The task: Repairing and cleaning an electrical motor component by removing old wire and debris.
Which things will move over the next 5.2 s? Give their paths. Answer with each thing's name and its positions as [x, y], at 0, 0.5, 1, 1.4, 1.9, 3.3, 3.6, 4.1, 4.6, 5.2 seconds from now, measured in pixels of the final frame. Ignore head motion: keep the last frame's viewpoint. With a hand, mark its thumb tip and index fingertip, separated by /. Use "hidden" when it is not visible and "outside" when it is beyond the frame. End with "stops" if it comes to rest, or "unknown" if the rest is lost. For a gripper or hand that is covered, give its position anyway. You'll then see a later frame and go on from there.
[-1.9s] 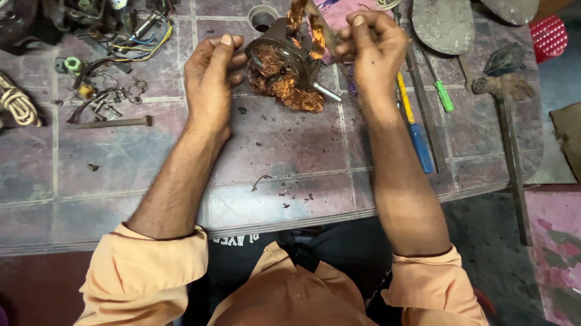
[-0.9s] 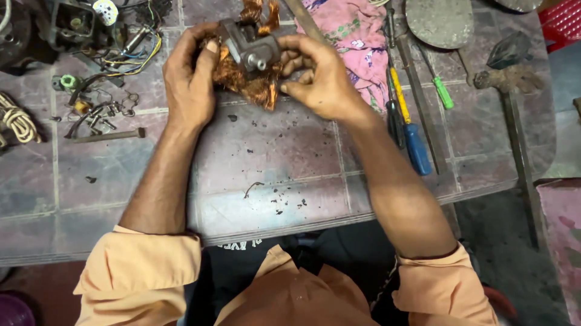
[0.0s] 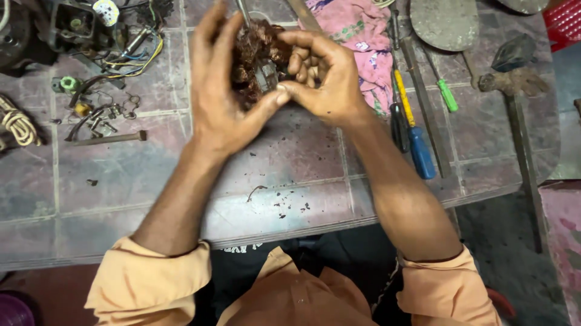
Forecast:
electric motor housing with copper windings: [261, 62] [262, 72] [257, 74] [244, 63] [249, 56] [241, 77] [235, 83] [250, 75] [278, 43] [265, 68]
left hand: [282, 88]/[236, 19] [246, 55]/[243, 42] [232, 49]/[232, 37] [207, 38]/[213, 33] [211, 41]/[215, 45] [196, 57]/[203, 41] [192, 53]/[212, 42] [204, 55]/[221, 40] [222, 57]/[195, 17] [287, 122]/[250, 31]
right hand: [280, 85]/[284, 37] [279, 72]/[287, 59] [299, 73]/[297, 35] [277, 87]/[289, 29] [289, 82]/[292, 18] [268, 107]/[286, 38] [261, 131]/[305, 21] [275, 121]/[276, 46] [309, 50]/[294, 43] [284, 93]/[285, 45]

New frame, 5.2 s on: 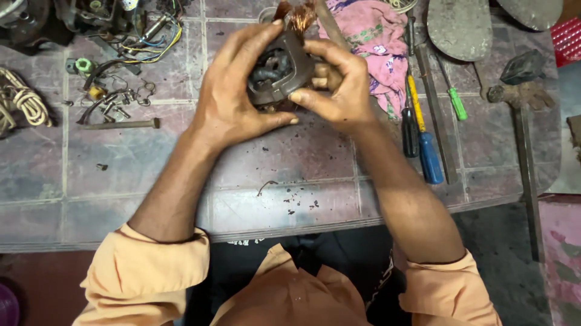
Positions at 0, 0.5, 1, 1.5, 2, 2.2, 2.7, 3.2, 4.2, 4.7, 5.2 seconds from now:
electric motor housing with copper windings: [281, 63] [277, 53] [292, 73] [272, 67] [276, 55] [274, 54] [270, 51] [278, 59] [286, 63] [285, 58] [281, 55]
left hand: [299, 117]/[271, 25] [301, 102]/[247, 23] [298, 97]/[244, 15] [239, 53]/[229, 15] [254, 56]/[224, 13] [250, 57]/[222, 12] [274, 89]/[254, 13] [297, 97]/[257, 15] [286, 108]/[268, 29] [279, 99]/[280, 74] [282, 80]/[274, 75]
right hand: [297, 89]/[301, 43] [298, 74]/[314, 36] [325, 63]/[331, 38] [308, 89]/[301, 36] [326, 72]/[320, 22] [326, 56]/[332, 45] [287, 81]/[292, 43] [289, 84]/[294, 63] [345, 57]/[335, 43] [300, 95]/[284, 52] [294, 91]/[288, 61]

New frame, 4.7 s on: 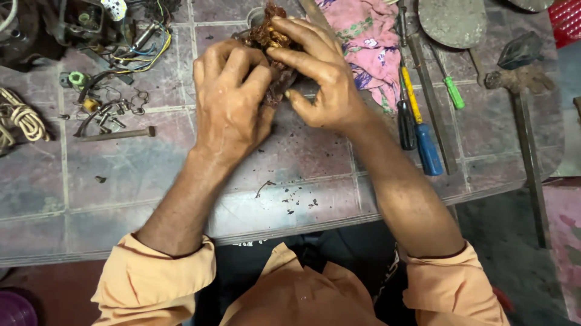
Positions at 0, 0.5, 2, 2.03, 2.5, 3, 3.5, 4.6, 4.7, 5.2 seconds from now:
left hand: [271, 97]/[270, 72] [273, 78]/[265, 73] [270, 83]/[264, 72] [269, 83]/[263, 73] [259, 67]/[254, 64] [273, 90]/[268, 62] [271, 85]/[271, 76] [235, 83]/[242, 60] [241, 87]/[248, 60] [279, 102]/[267, 75]
right hand: [293, 92]/[274, 48] [286, 88]/[279, 57] [284, 80]/[279, 57] [284, 78]/[280, 58] [289, 73]/[287, 61] [290, 76]/[288, 60] [292, 73]/[291, 61] [293, 73]/[293, 64] [293, 72]/[292, 63] [289, 80]/[286, 58]

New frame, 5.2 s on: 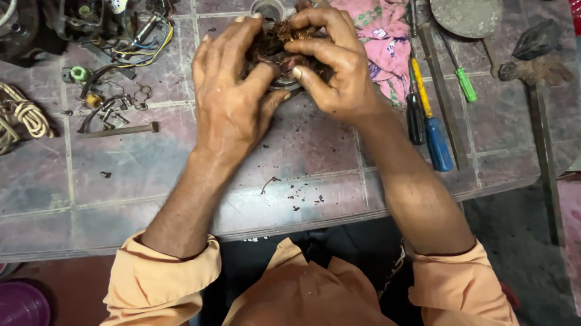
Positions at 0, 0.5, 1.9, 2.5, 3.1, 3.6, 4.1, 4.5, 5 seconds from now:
electric motor housing with copper windings: [278, 53] [282, 50] [293, 47] [293, 47] [293, 54] [296, 53] [290, 51] [289, 60] [289, 60]
left hand: [285, 96]/[272, 68] [283, 93]/[270, 72] [280, 52]/[271, 42] [284, 74]/[283, 60] [284, 64]/[276, 60] [279, 71]/[285, 53] [278, 76]/[275, 71] [282, 91]/[283, 72] [276, 87]/[276, 76]
right hand: [295, 73]/[292, 50] [292, 58]/[297, 47] [297, 56]/[300, 46] [295, 57]/[295, 47] [297, 61]/[297, 48] [303, 61]/[302, 51] [298, 61]/[299, 49] [294, 79]/[296, 68] [295, 79]/[297, 68]

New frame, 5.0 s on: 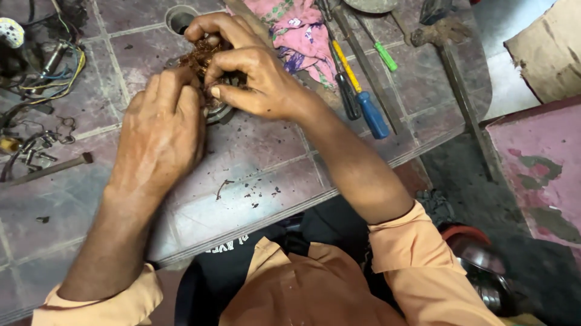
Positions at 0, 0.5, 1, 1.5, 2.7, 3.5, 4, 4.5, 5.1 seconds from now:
long flat metal file: [247, 18] [247, 18] [247, 18] [260, 57] [373, 34] [347, 69] [438, 47] [295, 98] [170, 104]
pink patterned cloth: [296, 29] [296, 29] [296, 29] [296, 29] [296, 29] [294, 32] [283, 27] [281, 41] [281, 41]
left hand: [198, 107]/[194, 96] [199, 100]/[194, 91] [203, 96]/[196, 86] [215, 119]/[180, 78] [211, 113]/[179, 84] [332, 96]/[304, 58] [317, 56]/[295, 35] [216, 112]/[197, 92] [209, 107]/[199, 97]
right hand: [218, 95]/[217, 83] [217, 90]/[218, 80] [243, 66]/[245, 52] [317, 93]/[320, 80] [379, 54]/[357, 41] [355, 111]/[368, 74] [385, 117]/[416, 87] [323, 141]/[321, 107] [241, 111]/[219, 62]

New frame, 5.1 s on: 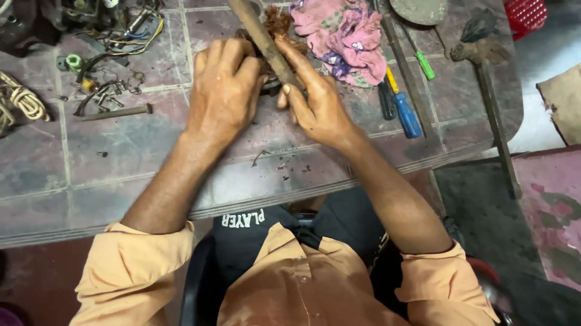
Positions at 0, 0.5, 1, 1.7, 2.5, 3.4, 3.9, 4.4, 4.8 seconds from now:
electric motor housing with copper windings: [265, 56] [268, 56] [259, 54] [254, 49] [263, 51] [268, 52] [270, 59] [265, 52] [263, 54]
long flat metal file: [263, 41] [252, 37] [256, 39] [258, 41] [261, 58] [257, 35] [258, 37] [258, 49] [272, 69]
left hand: [264, 77]/[258, 67] [261, 75]/[254, 67] [256, 73]/[246, 65] [256, 72]/[249, 62] [254, 68]/[246, 61] [259, 72]/[253, 68] [263, 81]/[258, 72] [255, 71]/[248, 66] [254, 71]/[249, 63]
right hand: [289, 87]/[282, 39] [283, 87]/[273, 43] [278, 93]/[273, 46] [285, 85]/[283, 45] [303, 122]/[292, 81] [288, 108]/[281, 60] [288, 101]/[280, 52] [295, 122]/[286, 78] [309, 147]/[303, 106]

